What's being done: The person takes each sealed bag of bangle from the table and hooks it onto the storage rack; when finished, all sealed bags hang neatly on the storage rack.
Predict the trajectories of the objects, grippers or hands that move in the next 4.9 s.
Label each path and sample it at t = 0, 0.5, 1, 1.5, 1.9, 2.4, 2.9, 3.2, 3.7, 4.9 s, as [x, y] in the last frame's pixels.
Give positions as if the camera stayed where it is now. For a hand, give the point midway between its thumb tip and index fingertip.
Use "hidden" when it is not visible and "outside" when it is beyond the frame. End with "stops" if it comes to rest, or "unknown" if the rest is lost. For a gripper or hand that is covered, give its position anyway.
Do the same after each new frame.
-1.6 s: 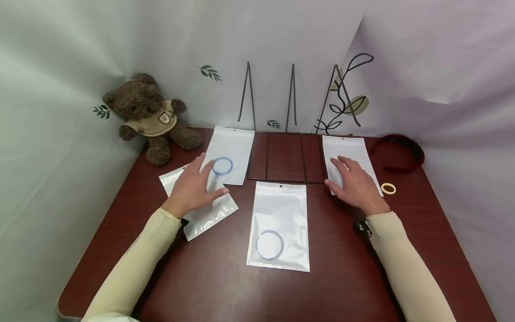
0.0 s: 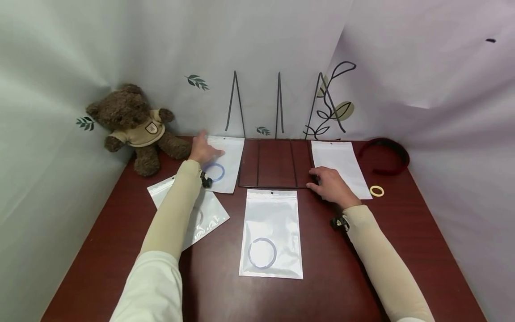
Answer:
white sealed bag with blue bangle: [220, 165] [222, 164] [223, 162] [218, 157] [217, 153] [216, 150] [213, 154] [215, 155] [219, 168] [232, 140]
left hand: [209, 140] [205, 141] [203, 134] [197, 124] [191, 117] [186, 116] [182, 117] [183, 120] [185, 128] [198, 108]

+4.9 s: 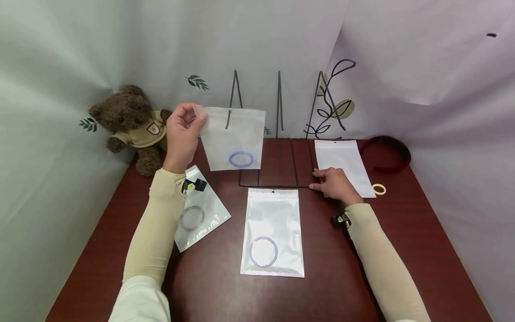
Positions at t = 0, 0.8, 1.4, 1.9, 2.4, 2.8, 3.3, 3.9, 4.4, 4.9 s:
white sealed bag with blue bangle: [233, 140] [238, 116] [236, 111] stops
white sealed bag with pinkish-brown bangle: [192, 207] [192, 207] [192, 207] [192, 207] [192, 207] [192, 207] [191, 209] [184, 204] [183, 201] [183, 199]
left hand: [198, 108] [204, 86] [202, 78] [186, 105] [175, 148] [170, 175] [163, 192] [157, 182] [146, 176] [143, 171]

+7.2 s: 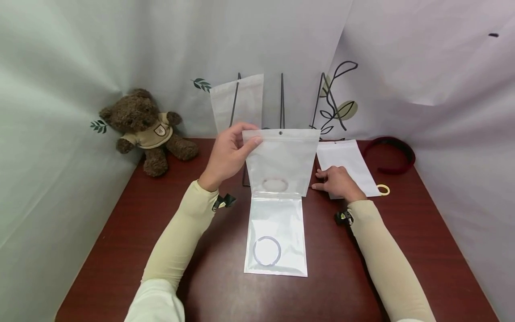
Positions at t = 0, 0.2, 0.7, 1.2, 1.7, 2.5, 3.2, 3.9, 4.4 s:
white sealed bag with pinkish-brown bangle: [281, 163] [282, 162] [285, 163] [283, 153] [284, 143] [283, 116] [283, 111] stops
left hand: [257, 135] [260, 134] [264, 135] [263, 125] [263, 112] [263, 88] [255, 88] [244, 137] [243, 166]

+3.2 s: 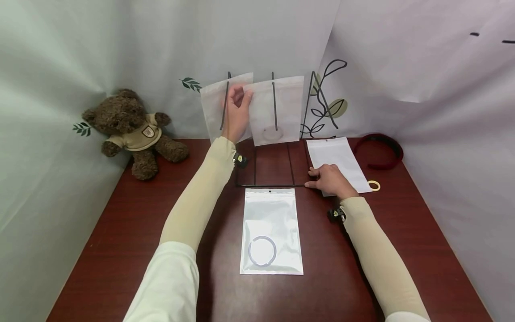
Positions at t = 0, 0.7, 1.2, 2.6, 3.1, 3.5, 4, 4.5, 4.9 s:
white sealed bag with lavender bangle: [271, 230] [271, 230] [271, 230] [271, 230] [275, 228] [281, 219] [296, 201] [314, 180] [327, 164]
left hand: [246, 87] [236, 137] [236, 166] [235, 174] unknown
right hand: [305, 178] [305, 178] [305, 178] [285, 199] [295, 197] [302, 184] [322, 171] [344, 153] [364, 135]

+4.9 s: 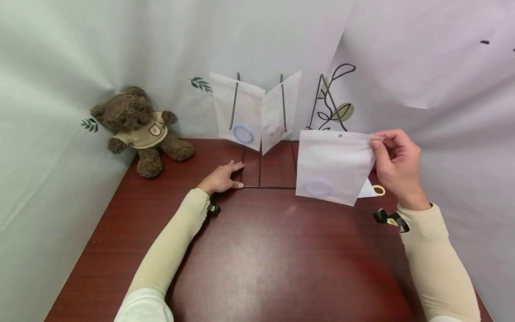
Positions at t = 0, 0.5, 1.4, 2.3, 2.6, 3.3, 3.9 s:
white sealed bag with lavender bangle: [334, 167] [336, 154] [326, 130] [319, 112] [322, 113] stops
right hand: [372, 139] [374, 128] [359, 105] [349, 90] [349, 96] [349, 124] [337, 147]

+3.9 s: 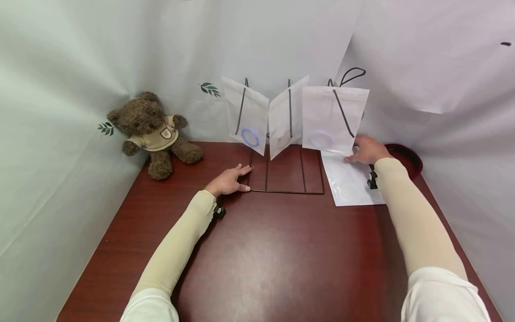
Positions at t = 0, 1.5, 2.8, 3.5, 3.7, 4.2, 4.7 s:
white sealed bag with white bangle: [351, 176] [356, 172] [397, 171] [371, 182] [357, 184] [317, 182] [296, 174]
right hand: [346, 152] [366, 142] [416, 148] [390, 156] [373, 156] [328, 156] [304, 143]

